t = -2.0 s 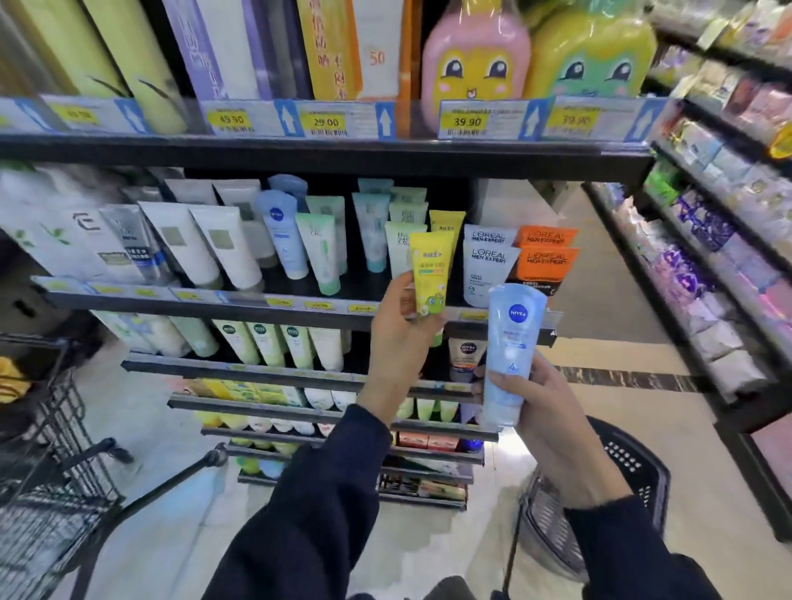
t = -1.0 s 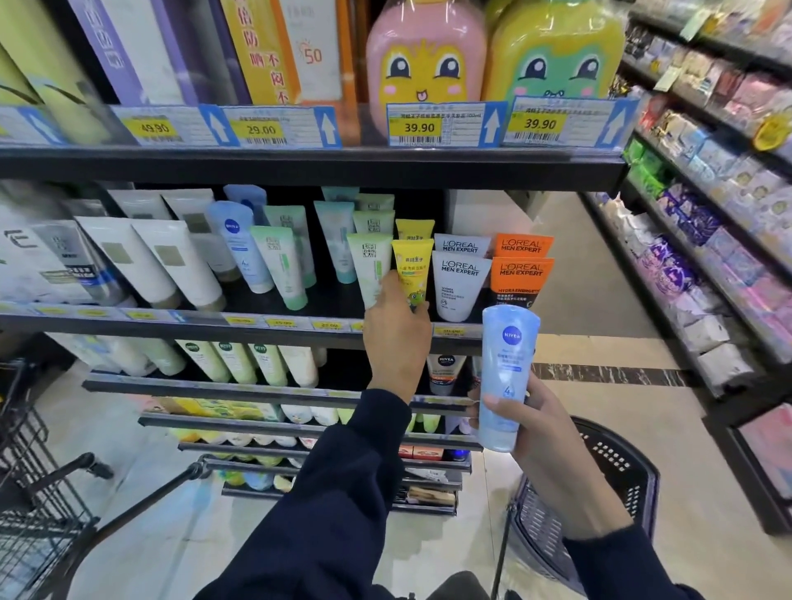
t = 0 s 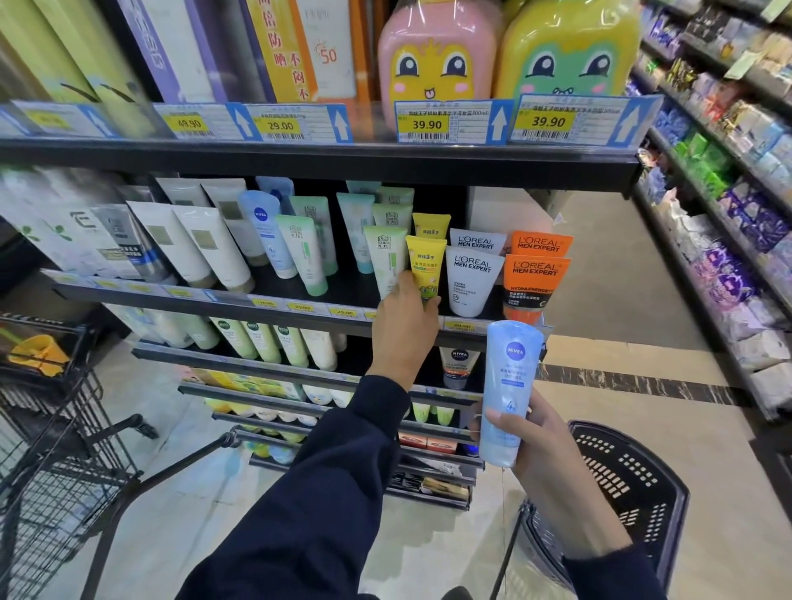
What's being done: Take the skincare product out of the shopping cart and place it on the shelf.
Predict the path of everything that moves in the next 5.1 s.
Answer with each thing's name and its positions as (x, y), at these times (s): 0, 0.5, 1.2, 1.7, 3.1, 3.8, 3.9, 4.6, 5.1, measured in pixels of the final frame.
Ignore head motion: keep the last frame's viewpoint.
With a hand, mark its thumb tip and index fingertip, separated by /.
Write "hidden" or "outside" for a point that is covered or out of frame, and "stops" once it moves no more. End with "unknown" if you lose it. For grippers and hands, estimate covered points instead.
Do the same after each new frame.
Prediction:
blue Nivea tube: (509, 391) (473, 382) (270, 289) (231, 236) (252, 247) (251, 247) (250, 247) (243, 250) (243, 250)
left hand: (434, 294)/(416, 285) (397, 296)/(382, 287) (234, 305)/(222, 295) (232, 308)/(226, 296) (232, 309)/(224, 298) (232, 309)/(225, 299) (232, 309)/(225, 298) (182, 333)/(181, 310) (75, 492)/(68, 476)
right hand: (486, 415)/(487, 379) (455, 411)/(454, 377) (270, 305)/(283, 288) (230, 256)/(251, 240) (255, 278)/(281, 269) (251, 278)/(278, 271) (251, 280)/(277, 272) (242, 340)/(258, 311) (150, 468)/(156, 433)

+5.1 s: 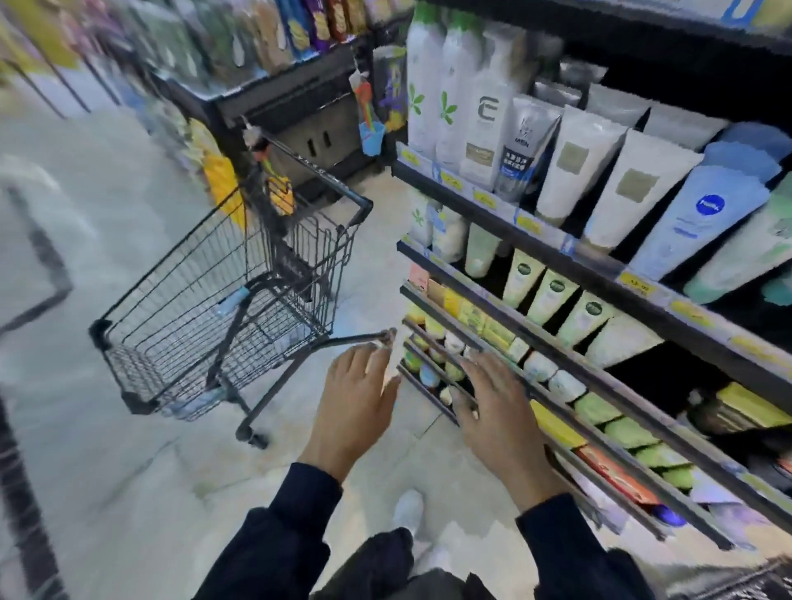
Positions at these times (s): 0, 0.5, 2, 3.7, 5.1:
teal and white tube: (196, 405) (196, 405) (164, 369) (207, 413) (111, 208)
teal and white tube: (233, 301) (233, 301) (233, 301) (237, 328) (175, 214)
left hand: (395, 376)/(384, 354) (258, 403)/(246, 389) (177, 346)/(180, 353) (204, 385)/(211, 404) (135, 213)/(131, 219)
right hand: (456, 391)/(463, 358) (323, 375)/(319, 351) (200, 283)/(202, 282) (234, 331)/(233, 322) (151, 212)/(161, 209)

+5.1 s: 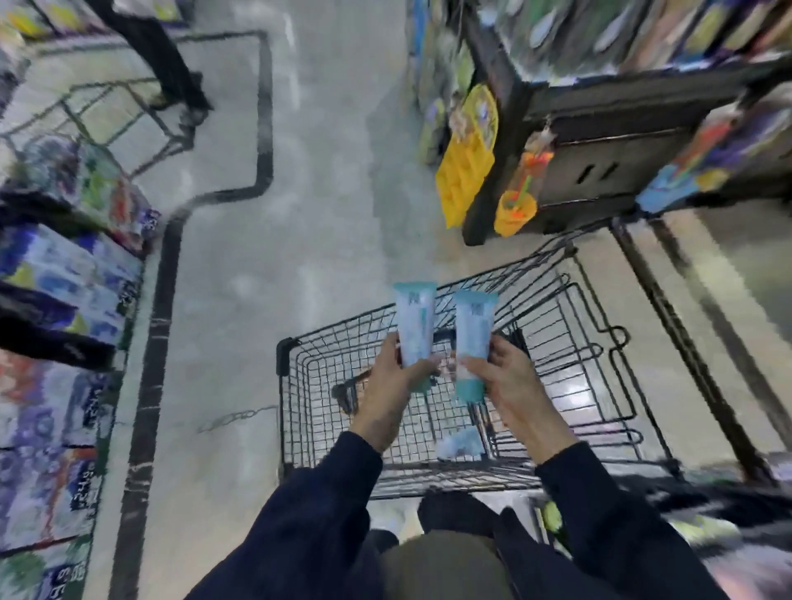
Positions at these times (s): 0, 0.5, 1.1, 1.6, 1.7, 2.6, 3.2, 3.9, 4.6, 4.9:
teal and white tube: (416, 332) (600, 491) hidden hidden hidden hidden hidden hidden hidden hidden
teal and white tube: (473, 343) (669, 487) outside hidden hidden hidden hidden hidden hidden hidden
left hand: (442, 357)/(422, 336) (569, 493)/(570, 428) outside unknown
right hand: (459, 361)/(464, 336) (620, 489)/(648, 460) outside unknown

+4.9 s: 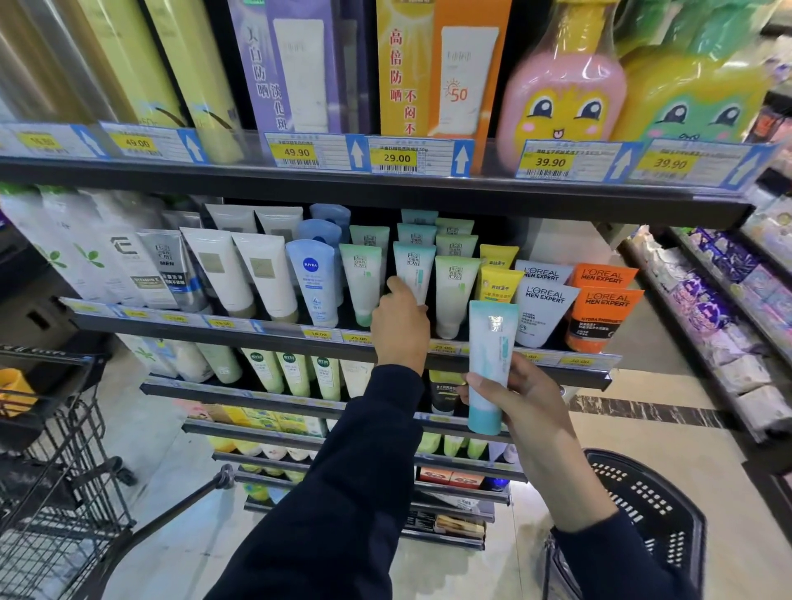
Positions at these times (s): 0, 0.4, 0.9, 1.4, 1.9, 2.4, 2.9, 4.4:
teal and white tube: (413, 276) (413, 272) (413, 271) (383, 258) stops
teal and white tube: (490, 365) (496, 367) (493, 368) (472, 345) (422, 284) (402, 283) (397, 295) (404, 295)
left hand: (420, 306)/(399, 293) (419, 303)/(399, 289) (421, 302)/(398, 290) (416, 312)/(395, 308) (351, 345)/(341, 332) (348, 348)/(345, 332) (347, 350)/(345, 332) (341, 354)/(342, 328)
right hand: (468, 377)/(480, 349) (476, 379)/(487, 351) (473, 381)/(484, 353) (451, 358)/(461, 334) (400, 297)/(419, 278) (381, 292)/(406, 285) (379, 310)/(404, 305) (398, 339)/(426, 319)

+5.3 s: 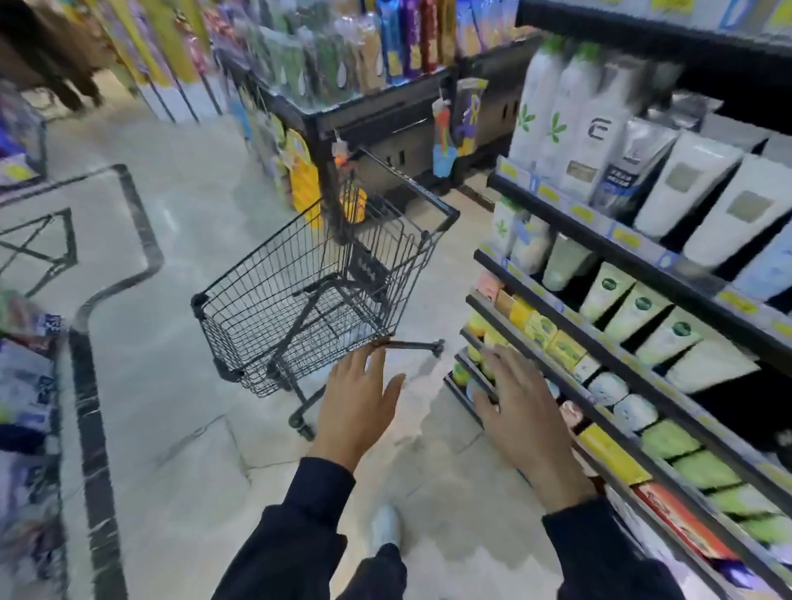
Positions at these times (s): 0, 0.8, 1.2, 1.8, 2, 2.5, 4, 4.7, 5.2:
black and lime-green tube: hidden hidden (354, 331) (354, 331) (357, 328) (366, 333) (381, 214) (500, 319) (590, 400)
left hand: (399, 372)/(382, 353) (282, 321)/(272, 312) (276, 298)/(270, 294) (329, 312)/(331, 308) (342, 325)/(342, 318) (354, 333)/(351, 328) (365, 224)/(379, 210) (470, 347)/(497, 319) (561, 443)/(585, 408)
right hand: (473, 384)/(483, 353) (344, 314)/(352, 298) (329, 263)/(334, 256) (353, 281)/(361, 284) (351, 286)/(362, 291) (354, 283)/(365, 291) (410, 241)/(424, 237) (515, 402)/(541, 401) (620, 514)/(647, 516)

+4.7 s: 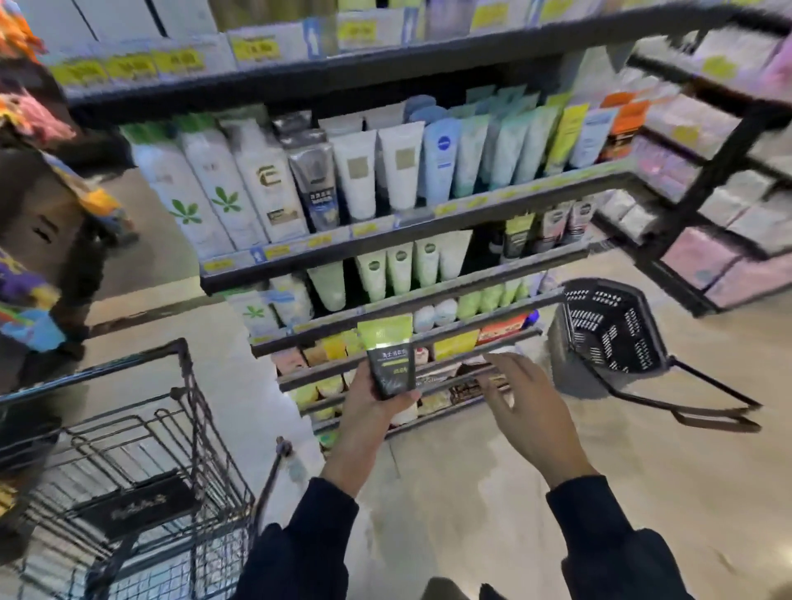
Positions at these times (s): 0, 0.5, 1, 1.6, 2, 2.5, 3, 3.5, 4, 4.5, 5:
black and lime-green tube: (390, 356) (485, 326) (506, 279) (499, 247) (494, 242) (486, 240) (483, 245) (481, 245) (488, 244) stops
left hand: (419, 398)/(399, 359) (521, 362)/(496, 331) (539, 299)/(515, 281) (530, 262)/(503, 252) (518, 248)/(493, 243) (504, 250)/(478, 241) (500, 260)/(468, 247) (495, 262)/(470, 253) (498, 265)/(480, 256) (471, 267)/(455, 264) (465, 267)/(449, 265)
right hand: (484, 381)/(485, 360) (573, 350)/(571, 335) (585, 282)/(579, 272) (555, 260)/(545, 248) (543, 261)/(531, 253) (542, 266)/(531, 255) (540, 266)/(530, 254) (541, 266)/(532, 254) (549, 261)/(541, 250) (560, 242)/(565, 229) (551, 239)/(556, 227)

